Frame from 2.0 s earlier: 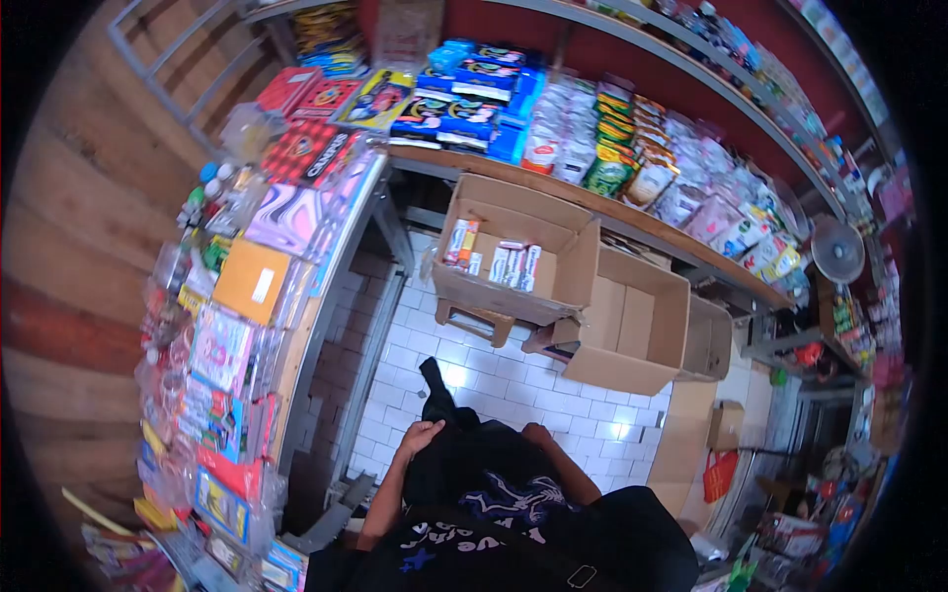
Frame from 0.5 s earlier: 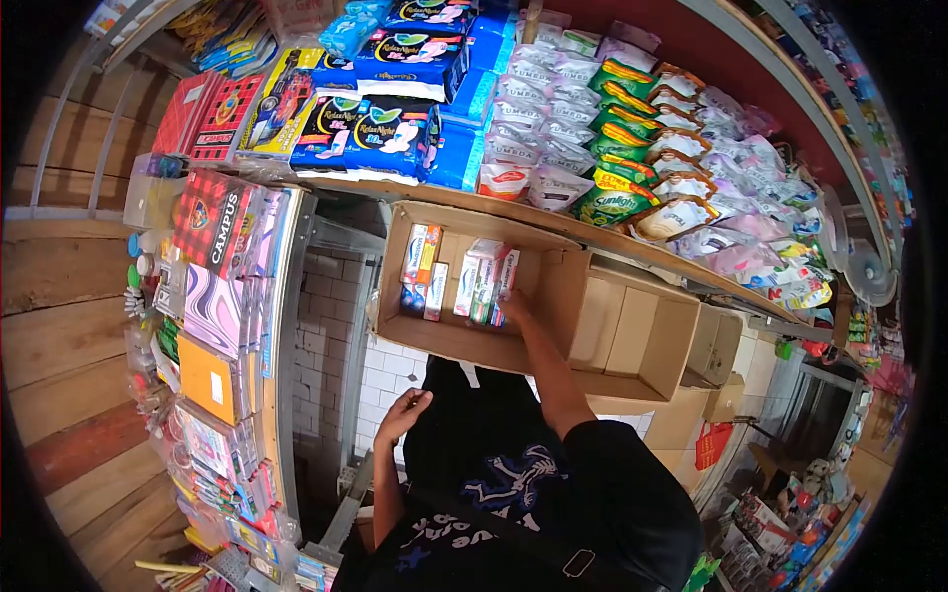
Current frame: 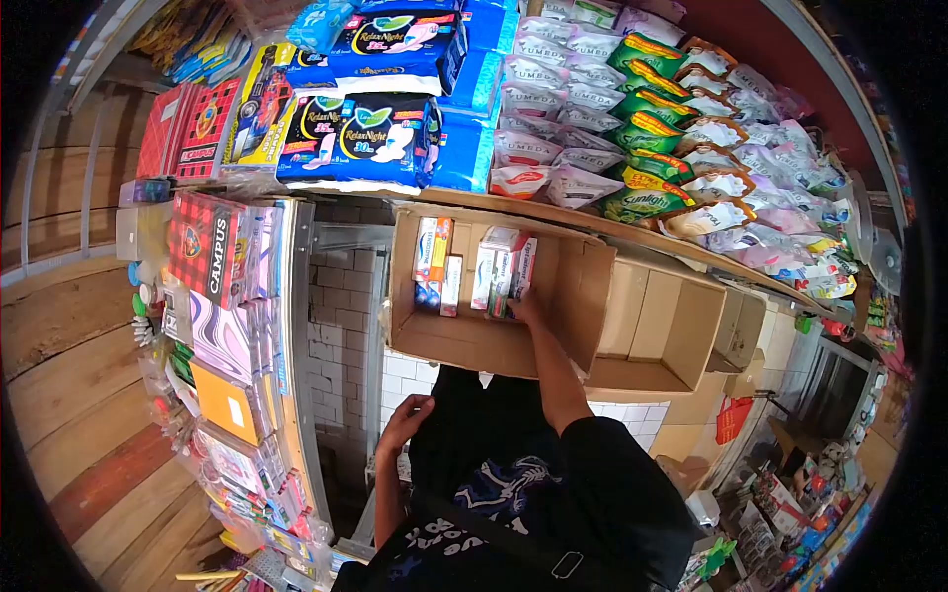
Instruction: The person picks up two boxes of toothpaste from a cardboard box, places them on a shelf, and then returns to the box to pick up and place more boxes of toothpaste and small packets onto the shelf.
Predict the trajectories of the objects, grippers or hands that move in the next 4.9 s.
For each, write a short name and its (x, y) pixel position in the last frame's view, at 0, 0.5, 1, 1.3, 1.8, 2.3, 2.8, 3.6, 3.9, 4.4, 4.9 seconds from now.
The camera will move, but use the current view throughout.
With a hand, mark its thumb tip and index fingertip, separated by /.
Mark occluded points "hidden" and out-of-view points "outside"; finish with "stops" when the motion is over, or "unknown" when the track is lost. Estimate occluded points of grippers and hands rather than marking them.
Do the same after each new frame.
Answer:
white and blue Ciptadent toothpaste box: (523, 275) (528, 280) (509, 300) (466, 307) (445, 317) (439, 323) (437, 324) (438, 335) (439, 337) (442, 335) (440, 325)
small pink packet: (502, 238) (502, 238) (502, 238) (502, 238) (502, 238) (504, 238) (544, 266) stops
left hand: (431, 402)/(432, 401) (419, 384)/(422, 383) (445, 350)/(455, 331) (458, 328)/(461, 303) (439, 342)/(437, 314) (435, 348)/(432, 320) (434, 347)/(431, 321) (434, 358)/(432, 331) (436, 360)/(433, 335) (439, 358)/(438, 330) (431, 351)/(433, 324)
right hand: (507, 300)/(523, 284) (516, 304)/(522, 294) (515, 332)/(511, 324) (474, 350)/(466, 332) (498, 275)/(501, 277) (511, 267)/(509, 254) (538, 286)/(547, 274) (487, 296)/(509, 291) (485, 299)/(510, 279) (498, 292)/(519, 280) (504, 308)/(507, 300)

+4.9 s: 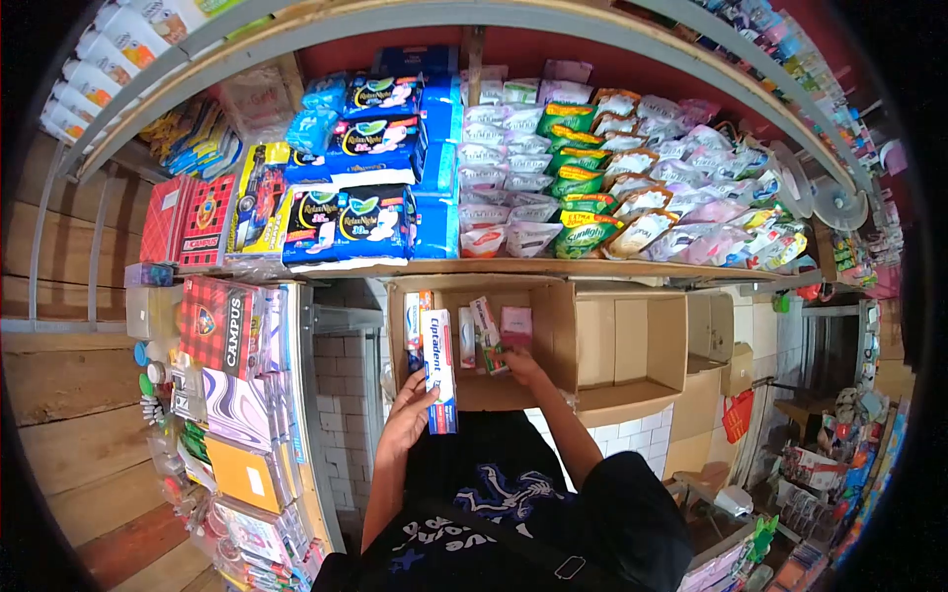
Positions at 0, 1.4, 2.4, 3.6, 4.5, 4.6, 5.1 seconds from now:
white and blue Ciptadent toothpaste box: (438, 370) (411, 414) (407, 566) outside outside stops
white and green Ciptadent toothpaste box: (487, 334) (435, 429) (396, 586) outside outside stops
left hand: (435, 391)/(433, 369) (418, 437)/(403, 409) (425, 575)/(404, 567) outside outside stops
right hand: (490, 357)/(491, 351) (461, 437)/(455, 401) (439, 556)/(416, 538) outside outside outside outside

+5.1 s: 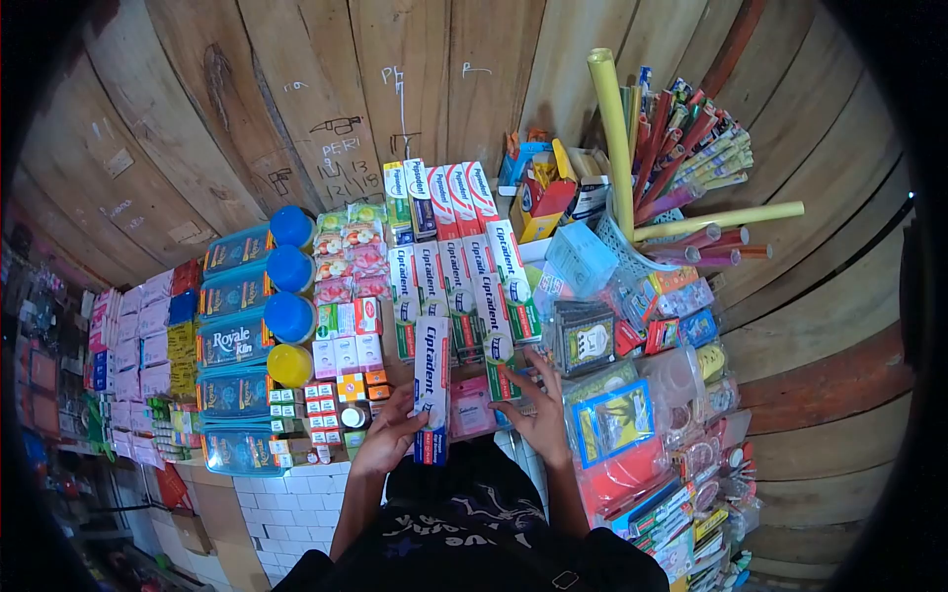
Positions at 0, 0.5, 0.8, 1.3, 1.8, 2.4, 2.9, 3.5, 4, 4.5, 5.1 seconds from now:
white and blue Ciptadent toothpaste box: (431, 389) (436, 381) (435, 383) (437, 385) (467, 381) (470, 359) (467, 329) (459, 295) stops
white and green Ciptadent toothpaste box: (496, 339) (489, 301) (485, 289) stops
left hand: (427, 417)/(424, 385) (434, 409)/(426, 375) (433, 410)/(424, 378) (435, 412)/(426, 381) (464, 411)/(457, 377) (462, 391)/(461, 361) (460, 392)/(456, 363) (457, 385)/(452, 355) (459, 384)/(449, 351) (460, 416)/(468, 399) (399, 510)/(407, 509)
right hand: (498, 405)/(510, 368) (502, 368)/(501, 335) (497, 351)/(498, 318) (492, 350)/(495, 319) (487, 437)/(483, 394) (477, 433)/(472, 376) (479, 396)/(472, 353) (469, 360)/(468, 325) (466, 355)/(466, 320) (471, 385)/(470, 365) (579, 517)/(559, 512)

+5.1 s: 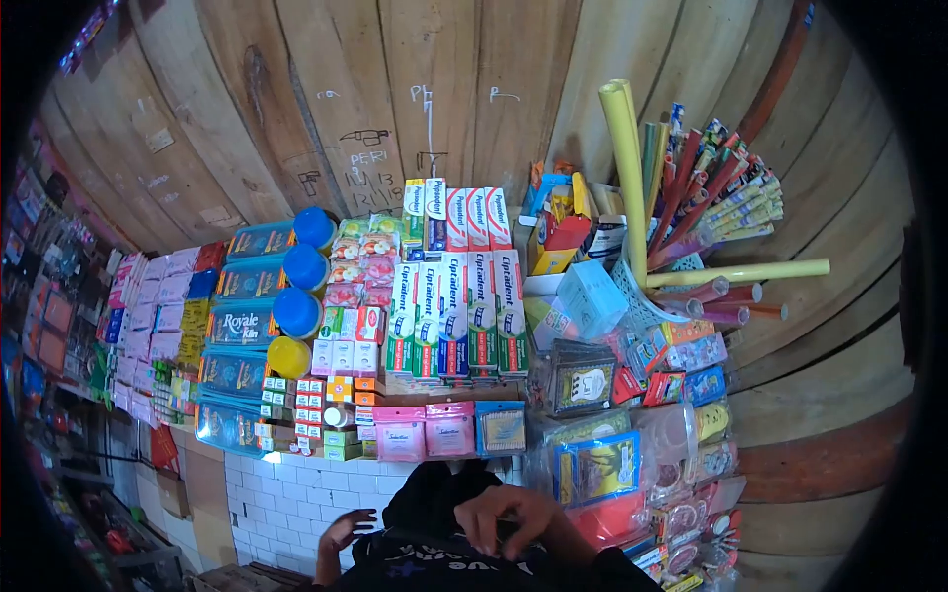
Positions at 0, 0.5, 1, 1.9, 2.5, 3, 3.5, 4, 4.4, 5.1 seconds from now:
right hand: (510, 560)/(493, 550) outside outside outside unknown

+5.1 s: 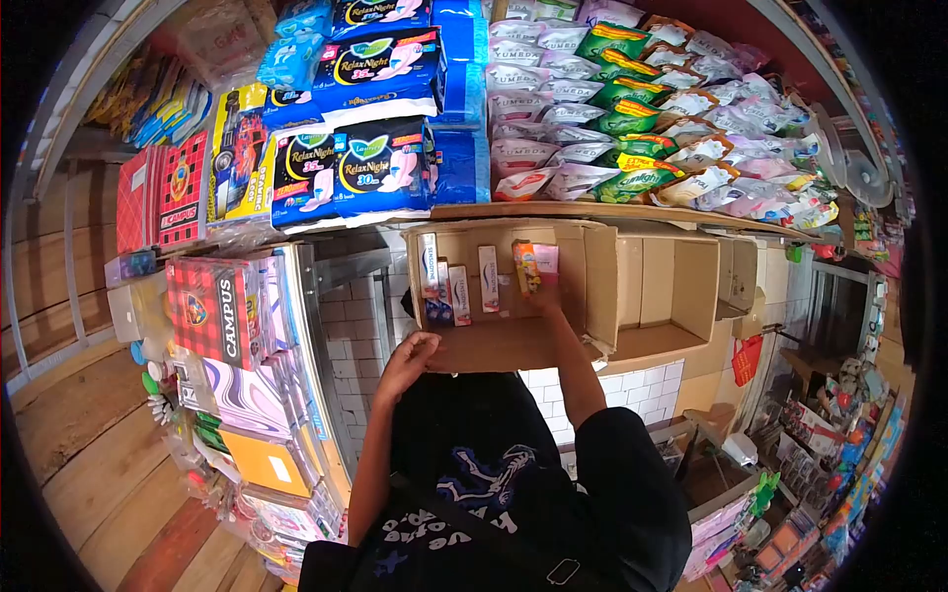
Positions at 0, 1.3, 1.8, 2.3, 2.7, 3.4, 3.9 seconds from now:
white toothpaste box with swoosh: (428, 263) (450, 264) (501, 278) (507, 271) stops
right hand: (521, 290)/(528, 278) (454, 285)/(460, 279) (498, 300)/(506, 291) (463, 288)/(470, 258) (485, 267)/(502, 250) (523, 275)/(547, 266) (530, 255)/(556, 246)

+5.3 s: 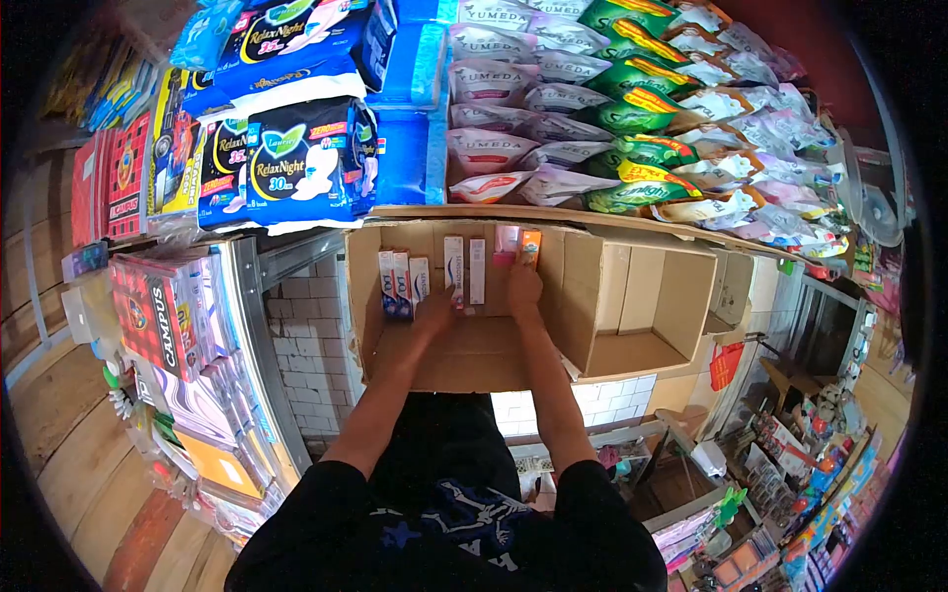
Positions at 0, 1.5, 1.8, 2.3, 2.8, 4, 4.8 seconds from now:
small white and red toothpaste box: (421, 281) (420, 283) (424, 284) (440, 277) (442, 289) stops
small blue and white toothpaste box: (403, 284) (403, 284) (403, 284) (403, 284) (402, 283) (428, 289) (427, 296)
left hand: (462, 313)/(451, 283) (443, 296)/(415, 292) (446, 300)/(423, 293) (451, 303)/(429, 284) (427, 302)/(396, 285) (431, 310)/(419, 291) (417, 312)/(412, 302)
right hand: (511, 263)/(529, 254) (419, 285)/(424, 256) (422, 274)/(429, 251) (441, 257)/(434, 238) (411, 270)/(405, 248) (408, 260)/(416, 255) (392, 257)/(386, 246)

